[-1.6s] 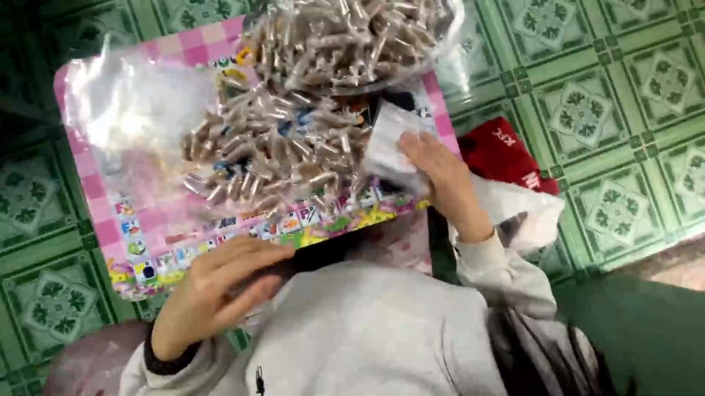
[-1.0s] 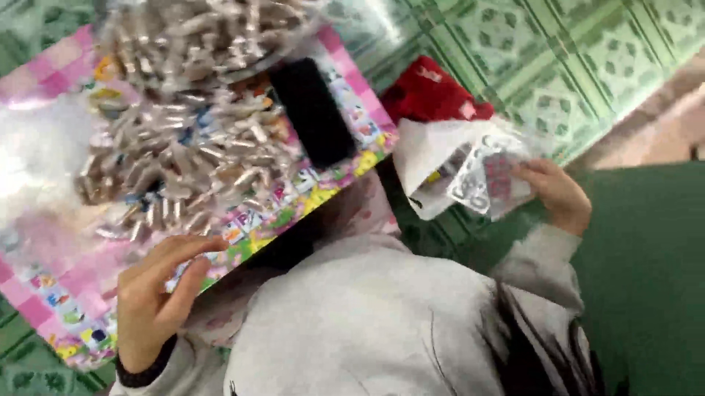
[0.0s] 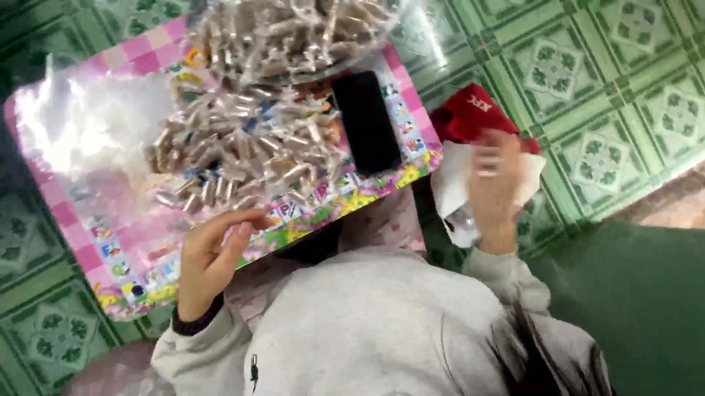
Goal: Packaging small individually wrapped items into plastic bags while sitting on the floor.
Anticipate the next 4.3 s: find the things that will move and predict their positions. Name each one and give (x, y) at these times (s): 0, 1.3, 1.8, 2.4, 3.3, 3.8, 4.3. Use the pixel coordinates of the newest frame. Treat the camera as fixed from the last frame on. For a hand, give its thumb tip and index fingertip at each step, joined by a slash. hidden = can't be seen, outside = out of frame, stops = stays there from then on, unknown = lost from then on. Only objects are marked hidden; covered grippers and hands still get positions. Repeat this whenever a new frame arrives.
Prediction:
black smartphone: (367, 122) (406, 120) (311, 149) (301, 113) (252, 115) (250, 114) (256, 111)
left hand: (249, 223)/(265, 214) (278, 271)/(267, 251) (256, 233)/(239, 209) (264, 232)/(235, 193) (279, 170)/(253, 119) (257, 179)/(234, 128) (256, 188)/(240, 141)
right hand: (496, 130)/(487, 137) (431, 139)/(445, 103) (328, 223)/(340, 132) (332, 153)/(330, 101) (300, 179)/(300, 111) stops

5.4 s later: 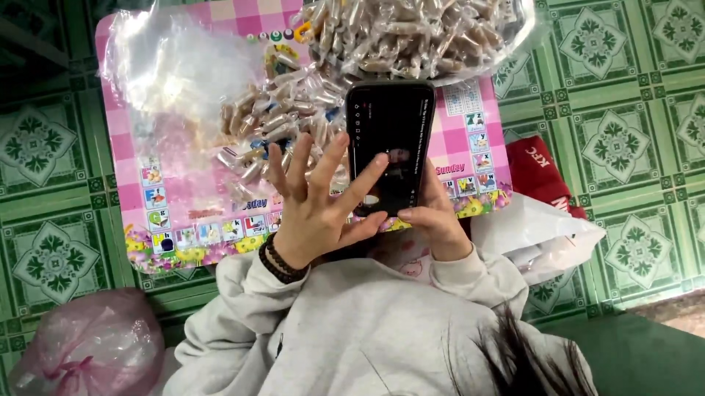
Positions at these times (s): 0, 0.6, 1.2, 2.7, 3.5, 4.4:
black smartphone: (390, 148) (387, 149) (398, 149) (384, 200) (486, 166) (468, 139)
pink patterned lap table: (302, 128) (302, 128) (302, 128) (302, 128) (292, 113) (289, 109)
left hand: (390, 214)/(389, 159) (376, 214)/(364, 155) (335, 192)/(319, 144) (328, 246)/(339, 146) (132, 229)/(117, 214) (126, 224)/(104, 208)
right hand: (402, 215)/(413, 148) (390, 215)/(406, 155) (408, 215)/(420, 143) (422, 247)/(404, 184) (490, 215)/(497, 158) (464, 164)/(493, 129)

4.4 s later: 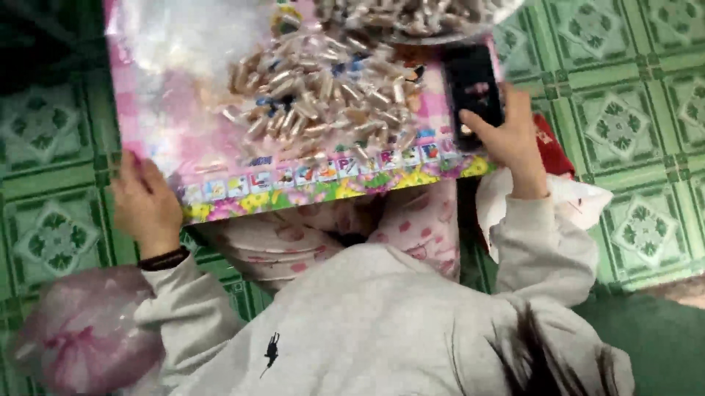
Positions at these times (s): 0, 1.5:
pink patterned lap table: (303, 79) (321, 82)
left hand: (149, 165)/(129, 151) (197, 117)/(153, 76)
right hand: (469, 119)/(496, 86) (447, 121)/(500, 75)

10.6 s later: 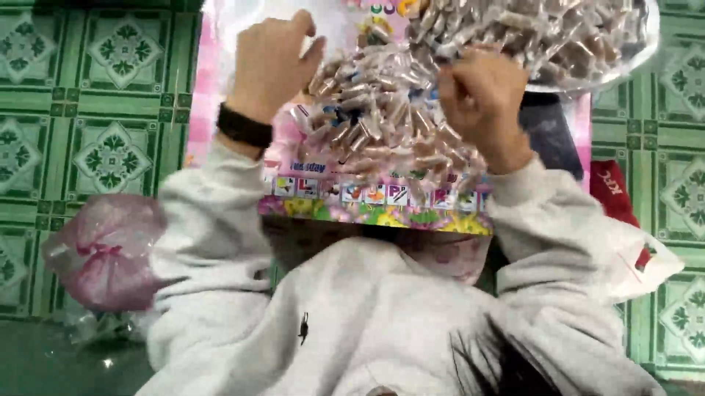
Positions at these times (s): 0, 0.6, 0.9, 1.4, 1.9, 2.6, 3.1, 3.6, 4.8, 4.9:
brown candy in clear wrapper: hidden hidden hidden hidden hidden (437, 64) (433, 69) (429, 72) (425, 82) (424, 82)
left hand: (317, 35)/(306, 32) (330, 50)/(328, 46) (307, 37)/(305, 39) (320, 49)/(321, 40) (370, 97)/(377, 83) (426, 89)/(435, 8) (413, 80)/(411, 75) (400, 74)/(402, 91) (417, 80)/(420, 71) (418, 83)/(419, 70)
right hand: (446, 69)/(446, 85) (450, 86)/(454, 99) (456, 82)/(461, 94) (425, 118)/(400, 86) (406, 132)/(409, 113) (459, 76)/(457, 71) (483, 62)/(475, 57) (468, 68)/(482, 61) (442, 100)/(449, 69) (434, 113)/(436, 75)

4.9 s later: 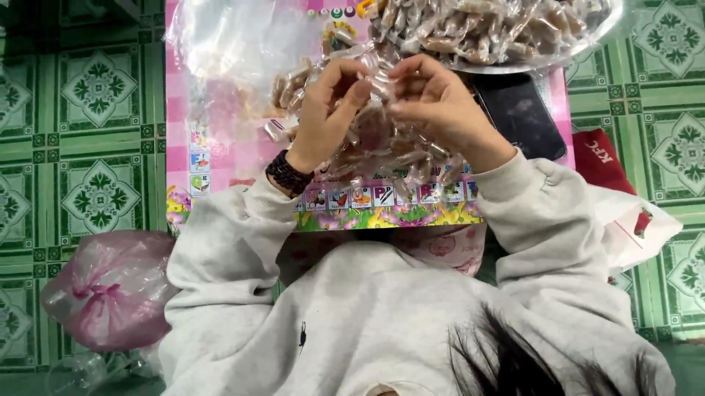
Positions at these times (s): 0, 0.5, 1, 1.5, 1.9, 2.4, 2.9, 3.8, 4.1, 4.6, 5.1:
left hand: (372, 88)/(372, 75) (362, 85)/(372, 91) (365, 87)/(371, 82) (350, 79)/(364, 78) (358, 86)/(362, 96) (358, 93)/(357, 101) (361, 95)/(358, 103) (375, 101)/(378, 86) (375, 99)/(374, 65) (373, 99)/(396, 92) (365, 90)/(383, 84)
right hand: (397, 114)/(392, 77) (387, 126)/(395, 81) (380, 125)/(383, 98) (388, 102)/(389, 86) (388, 100)/(390, 84) (386, 110)/(383, 67) (387, 100)/(387, 98) (387, 101)/(387, 102) (394, 95)/(404, 70) (410, 77)/(404, 78) (414, 81)/(408, 79)

